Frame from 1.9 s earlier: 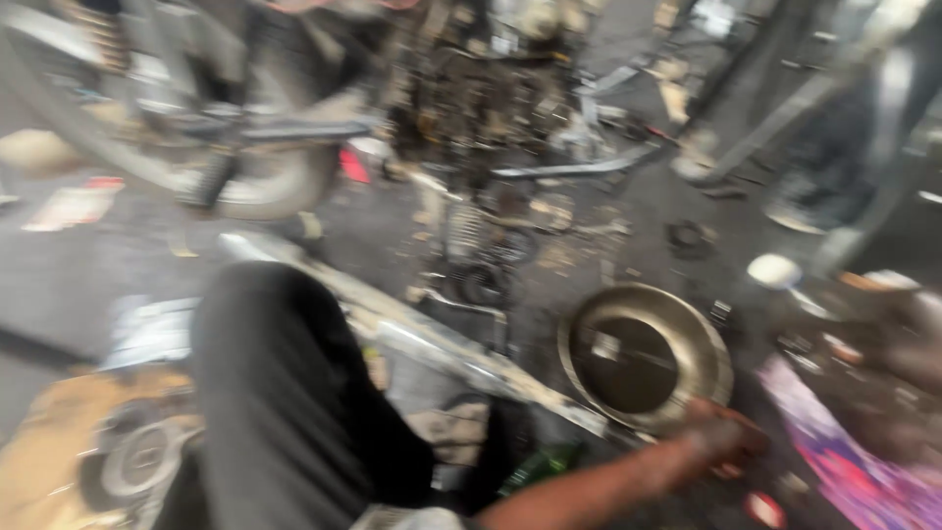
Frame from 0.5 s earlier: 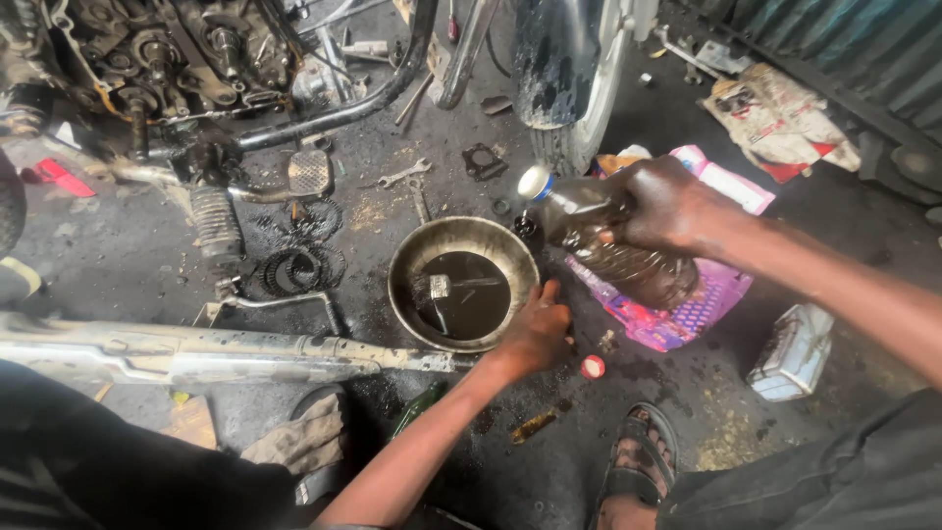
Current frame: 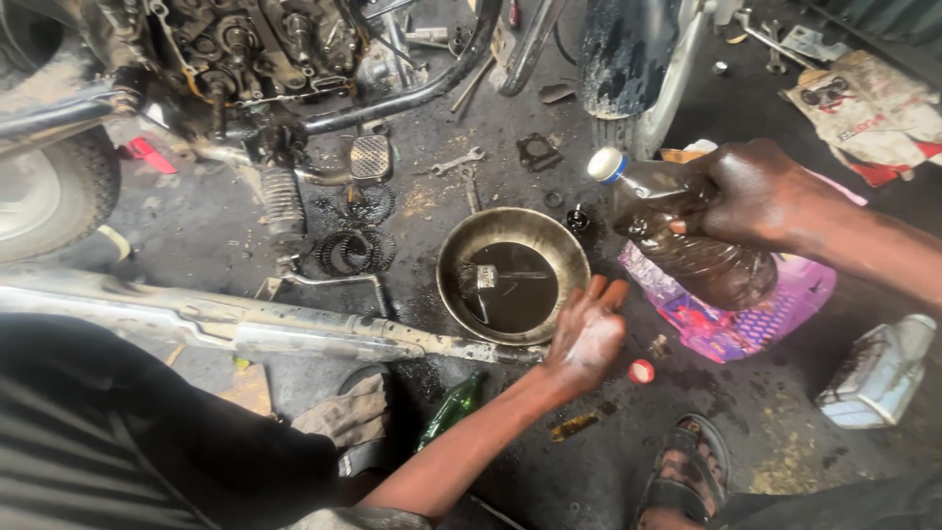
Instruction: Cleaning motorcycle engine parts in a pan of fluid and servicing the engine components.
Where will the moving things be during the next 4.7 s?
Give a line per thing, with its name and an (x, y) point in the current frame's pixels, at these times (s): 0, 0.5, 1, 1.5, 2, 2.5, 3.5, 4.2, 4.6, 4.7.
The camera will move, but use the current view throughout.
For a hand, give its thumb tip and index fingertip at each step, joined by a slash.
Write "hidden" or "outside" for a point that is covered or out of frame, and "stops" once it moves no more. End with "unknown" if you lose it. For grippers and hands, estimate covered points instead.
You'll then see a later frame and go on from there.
clear plastic bottle with white cap: (689, 228) (696, 215) (700, 220) (702, 222) (707, 215) (718, 207) (755, 253) (773, 269) stops
thin metal scraper blade: hidden hidden hidden hidden hidden hidden (521, 249) (526, 263) (528, 270) (529, 272)
left hand: (615, 344)/(607, 337) (622, 318)/(614, 313) (609, 332)/(611, 328) (600, 330)/(603, 325) (615, 286)/(601, 291) (514, 195)/(582, 229) (541, 306)/(530, 280) (514, 311)/(516, 313) (517, 302)/(519, 294) (523, 297)/(522, 275)
right hand: (689, 227)/(686, 196) (693, 223)/(702, 196) (700, 223)/(707, 193) (714, 225)/(725, 198) (710, 220)/(709, 178) (716, 211)/(731, 179) (756, 253)/(756, 233) (770, 272)/(775, 235) (770, 273)/(779, 239) (770, 275)/(771, 238)

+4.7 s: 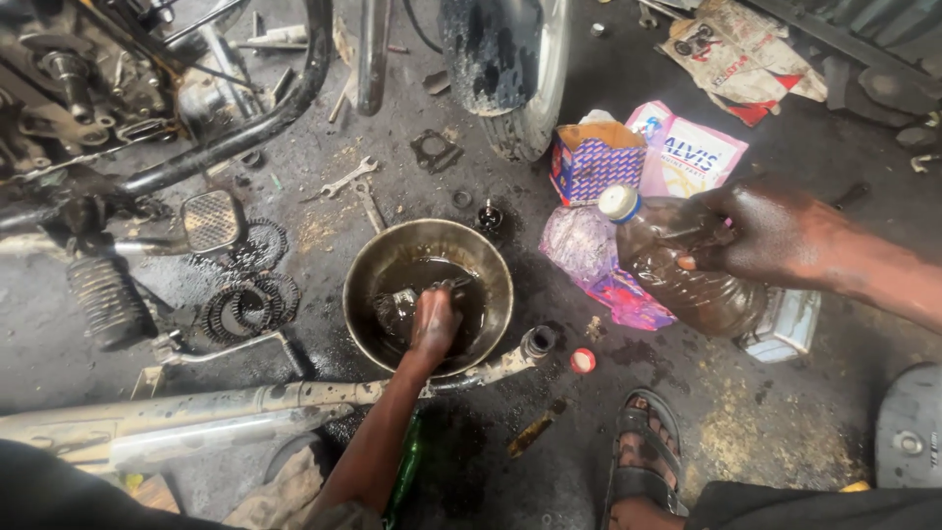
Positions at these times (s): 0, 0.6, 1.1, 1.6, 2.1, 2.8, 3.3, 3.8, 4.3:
clear plastic bottle with white cap: (689, 265) (639, 264) (629, 232) (645, 190) (621, 174) (613, 173) (580, 173) (578, 199) (608, 194)
thin metal scraper blade: (453, 286) (444, 292) (462, 289) (471, 277) (484, 289) hidden hidden hidden (464, 297)
left hand: (452, 313)/(446, 290) (463, 318)/(456, 294) (467, 270)/(478, 287) (470, 264)/(484, 271) (496, 290)/(504, 283) (462, 315)/(459, 316) (465, 294)/(457, 299) (460, 297)/(444, 289) (472, 291)/(461, 296)
right hand: (685, 269)/(679, 229) (652, 271)/(634, 235) (620, 259)/(634, 225) (637, 237)/(567, 218) (598, 232)/(539, 214) (604, 250)/(518, 254) (570, 272)/(506, 247) (602, 260)/(527, 247) (602, 268)/(544, 224)

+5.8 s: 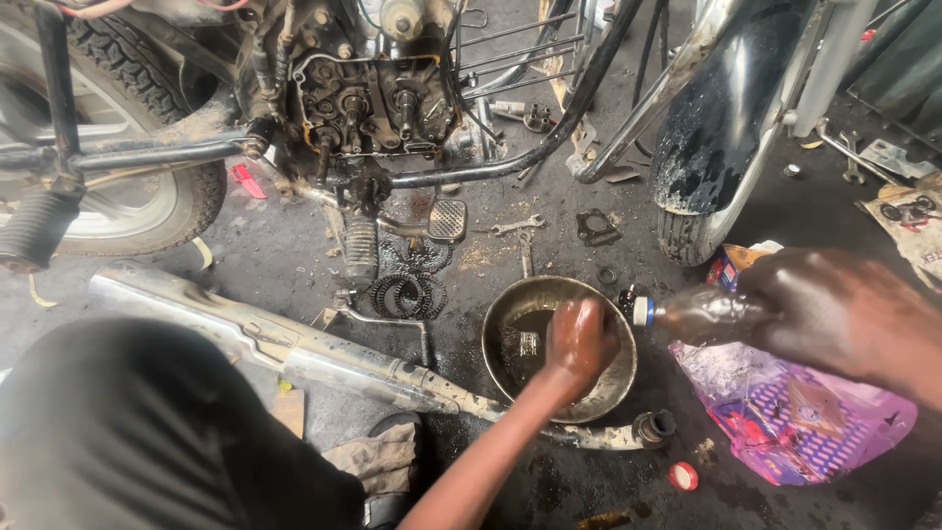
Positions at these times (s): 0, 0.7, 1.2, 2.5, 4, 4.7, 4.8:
clear plastic bottle with white cap: (773, 312) (731, 293) (732, 328) (694, 342) (692, 351) (686, 344) (685, 345)
left hand: (601, 327)/(606, 309) (323, 154)/(314, 155) (314, 144)/(318, 165) (317, 148)/(302, 150) (317, 168)/(316, 152) (311, 165)/(311, 155) (312, 163)/(313, 159)
right hand: (769, 330)/(764, 317) (738, 283)/(720, 250) (727, 327)/(714, 284) (694, 342)/(706, 318) (699, 352)/(694, 294) (686, 352)/(676, 316) (690, 352)/(675, 315)

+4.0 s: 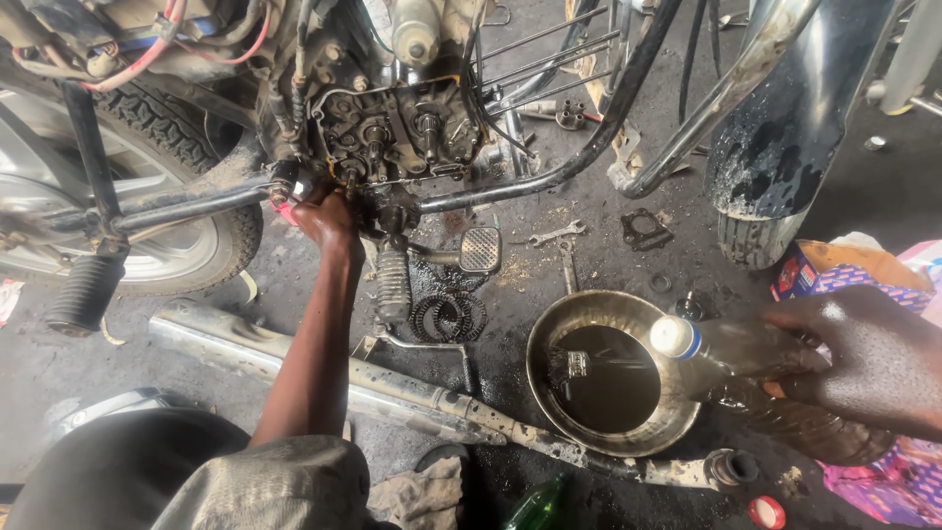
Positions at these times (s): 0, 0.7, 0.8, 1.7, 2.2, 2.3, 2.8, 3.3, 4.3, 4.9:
clear plastic bottle with white cap: (768, 387) (763, 383) (761, 383) (763, 384) (776, 401) (777, 403) (778, 408) (774, 398) (761, 394) (754, 397)
left hand: (339, 195)/(337, 178) (333, 192)/(332, 181) (333, 190)/(334, 185) (334, 198)/(337, 190) (328, 191)/(324, 188) (325, 189)/(322, 185) (339, 180)/(351, 179) (328, 209)/(329, 184) (346, 233)/(339, 190) (349, 233)/(343, 197)
right hand: (778, 390)/(765, 319) (764, 393)/(748, 348) (768, 392)/(746, 347) (767, 395)/(752, 344) (783, 408)/(760, 362) (784, 413)/(757, 364) (785, 414)/(758, 362) (793, 408)/(787, 364) (771, 403)/(763, 371) (767, 401)/(756, 378)

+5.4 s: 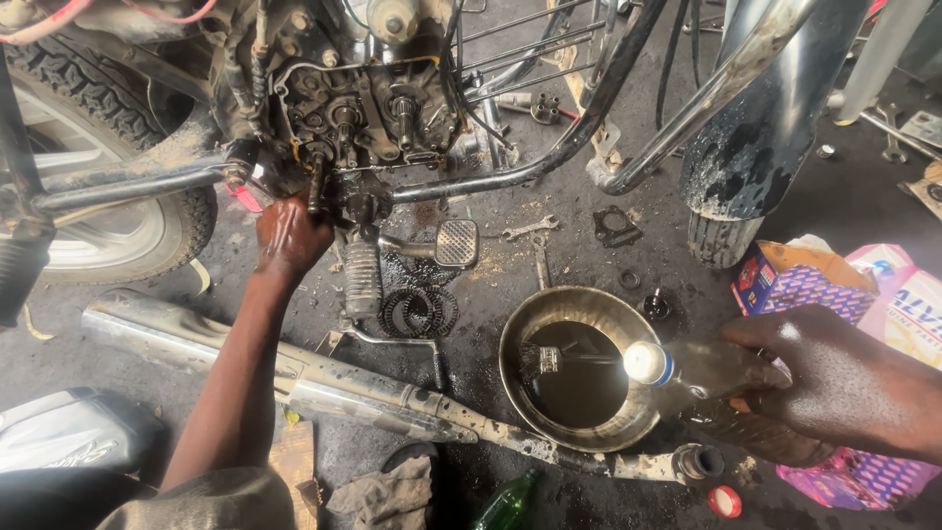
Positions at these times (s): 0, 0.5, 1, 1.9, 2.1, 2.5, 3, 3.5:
clear plastic bottle with white cap: (729, 400) (727, 393) (713, 390) (703, 428) (741, 438) (694, 442) (718, 442) (703, 423)
thin metal scraper blade: hidden hidden hidden (422, 99) (452, 108) (449, 111) (438, 104) (451, 162)
left hand: (328, 214)/(319, 202) (312, 206)/(301, 168) (402, 114)/(394, 96) (403, 33)/(377, 41) (388, 43)/(370, 59) (391, 39)/(366, 41) (387, 81)/(383, 91) (424, 166)/(431, 181)
right hand: (757, 400)/(737, 380) (756, 381)/(719, 360) (741, 394)/(697, 362) (748, 433)/(694, 361) (786, 455)/(743, 420) (759, 461)/(691, 398) (745, 445)/(707, 413) (747, 390)/(705, 369)

